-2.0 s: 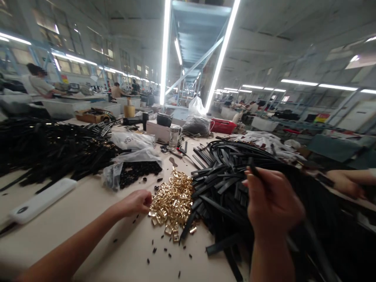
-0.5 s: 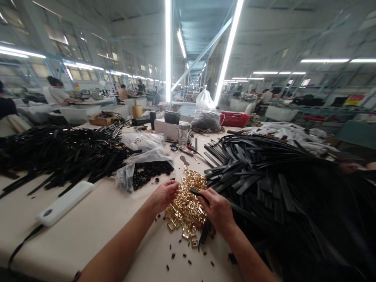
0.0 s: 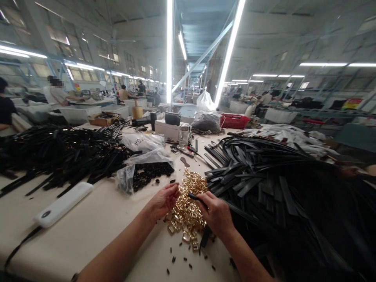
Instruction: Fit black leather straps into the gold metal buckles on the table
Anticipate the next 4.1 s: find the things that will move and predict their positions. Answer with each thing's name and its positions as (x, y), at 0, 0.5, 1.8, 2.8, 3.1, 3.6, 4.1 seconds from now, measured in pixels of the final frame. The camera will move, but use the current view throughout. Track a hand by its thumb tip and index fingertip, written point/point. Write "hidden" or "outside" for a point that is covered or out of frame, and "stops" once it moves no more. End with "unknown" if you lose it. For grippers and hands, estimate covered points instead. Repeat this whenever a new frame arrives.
black leather strap: (195, 197) (190, 201) (196, 201) (200, 200) (194, 202) (197, 204) (197, 206)
left hand: (178, 187)/(177, 185) (182, 189)/(181, 189) (187, 193)/(185, 195) (182, 189)/(179, 193) (185, 191)/(182, 193) (192, 199)/(187, 201) (192, 202)/(187, 204)
right hand: (198, 201)/(196, 201) (195, 203)/(192, 203) (195, 202)/(194, 201) (201, 202)/(200, 203) (196, 205)/(195, 205) (196, 203)/(194, 203) (199, 205)/(196, 209)

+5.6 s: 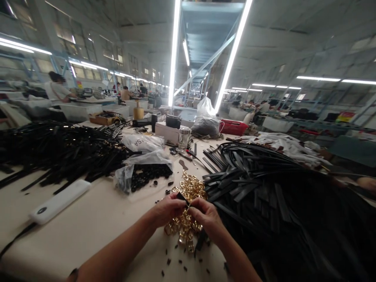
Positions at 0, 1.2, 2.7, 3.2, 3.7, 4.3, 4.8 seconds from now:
black leather strap: (183, 200) (184, 203) (187, 194) (196, 187) (197, 184) (195, 183) (193, 186)
gold metal buckle: (188, 206) (188, 207) (192, 191) (194, 191) stops
left hand: (187, 205)/(186, 201) (190, 209)/(184, 206) (185, 200)/(182, 199) (191, 204)/(191, 205) (193, 205)/(193, 207) (154, 184)/(157, 182) (170, 186)/(169, 186)
right hand: (189, 208)/(189, 210) (189, 209)/(190, 215) (201, 205)/(199, 200) (191, 203)/(188, 196) (194, 200)/(190, 197) (196, 201)/(195, 205) (194, 201)/(194, 207)

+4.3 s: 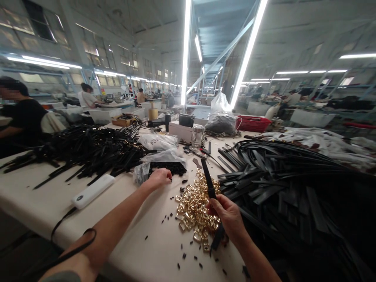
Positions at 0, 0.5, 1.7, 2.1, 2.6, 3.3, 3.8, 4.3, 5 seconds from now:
black leather strap: (209, 182) (208, 185) (201, 188) (201, 192) (201, 193) (201, 189) (195, 196) (195, 192) (194, 189)
gold metal buckle: (211, 190) (210, 192) (205, 197) (204, 199) (205, 202) (206, 198) (201, 203) (203, 200) (203, 198)
left hand: (169, 181)/(171, 180) (184, 184)/(183, 184) (203, 201)/(202, 197) (202, 202)/(202, 201) (204, 207)/(204, 203) (204, 202)/(203, 201) (199, 197)/(202, 199) (201, 195)/(204, 199) (202, 196)/(204, 195)
right hand: (211, 200)/(210, 204) (209, 200)/(209, 206) (205, 203)/(204, 209) (206, 207)/(207, 215) (205, 208)/(205, 213) (207, 202)/(205, 207) (204, 207)/(203, 214) (207, 205)/(205, 210) (206, 202)/(205, 208)

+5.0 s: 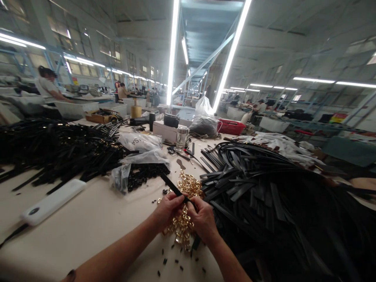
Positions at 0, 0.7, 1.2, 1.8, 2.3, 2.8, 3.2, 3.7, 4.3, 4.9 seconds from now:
black leather strap: (176, 190) (174, 188) (169, 186) hidden hidden hidden hidden hidden hidden hidden
black leather strap: hidden hidden hidden hidden (210, 196) (217, 201) (190, 204) (189, 205) (192, 208) (194, 200)
gold metal buckle: (184, 199) (183, 198) (177, 193) hidden hidden hidden hidden hidden hidden hidden
left hand: (184, 197)/(186, 196) (186, 200)/(188, 198) (179, 188)/(181, 192) (108, 145)/(114, 145) (167, 180)/(165, 175) (175, 189)/(176, 185) (181, 195)/(179, 193) (181, 196)/(181, 191) (186, 205)/(187, 205) (182, 199)/(182, 220)
right hand: (188, 202)/(186, 208) (186, 204)/(183, 204) (196, 197)/(194, 191) (198, 200)/(195, 192) (221, 199)/(215, 196) (222, 204)/(220, 202) (191, 208)/(188, 202) (187, 206)/(186, 203) (189, 207)/(189, 211) (197, 202)/(197, 203)

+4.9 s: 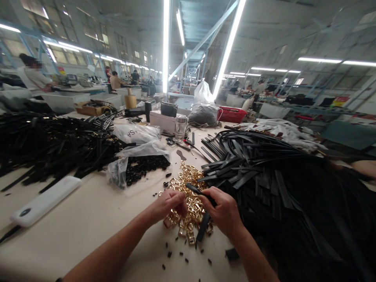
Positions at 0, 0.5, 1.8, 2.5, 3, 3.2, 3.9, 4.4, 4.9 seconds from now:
black leather strap: (199, 193) (195, 202) (195, 195) (193, 197) (188, 196) (188, 197) (195, 202) (193, 204) (197, 193)
left hand: (185, 194)/(186, 214) (186, 193)/(185, 201) (166, 187)/(169, 185) (177, 187)/(177, 185) (187, 195)/(187, 192) (187, 195)/(186, 192) (189, 200)/(185, 197) (187, 199)/(184, 202) (166, 184)/(165, 187)
right hand: (202, 195)/(201, 196) (191, 202)/(189, 195) (196, 197)/(198, 201) (194, 199)/(193, 201) (193, 199)/(193, 203) (193, 199)/(194, 204) (192, 202)/(192, 183) (191, 205)/(189, 204) (198, 195)/(199, 199)

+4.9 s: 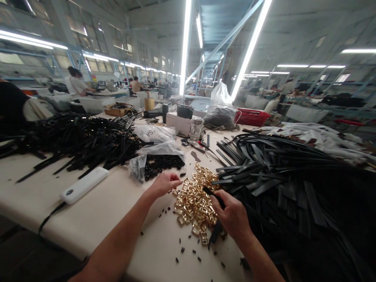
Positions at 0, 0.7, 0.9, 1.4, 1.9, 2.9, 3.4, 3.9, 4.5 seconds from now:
black leather strap: (213, 195) (209, 197) (210, 196) (208, 197) (201, 197) (208, 193) (205, 198) (208, 199) (202, 198)
left hand: (181, 183)/(180, 185) (178, 194)/(178, 193) (184, 187)/(183, 186) (191, 183)/(192, 180) (201, 192)/(200, 188) (202, 195)/(199, 192) (199, 190)/(196, 188) (202, 194)/(201, 189) (197, 188)/(197, 184)
right hand: (213, 197)/(214, 201) (210, 199)/(211, 204) (211, 199)/(212, 204) (209, 199)/(209, 204) (201, 201)/(198, 200) (209, 197)/(206, 199) (204, 200)/(201, 203) (205, 199)/(201, 201) (203, 202)/(201, 207)

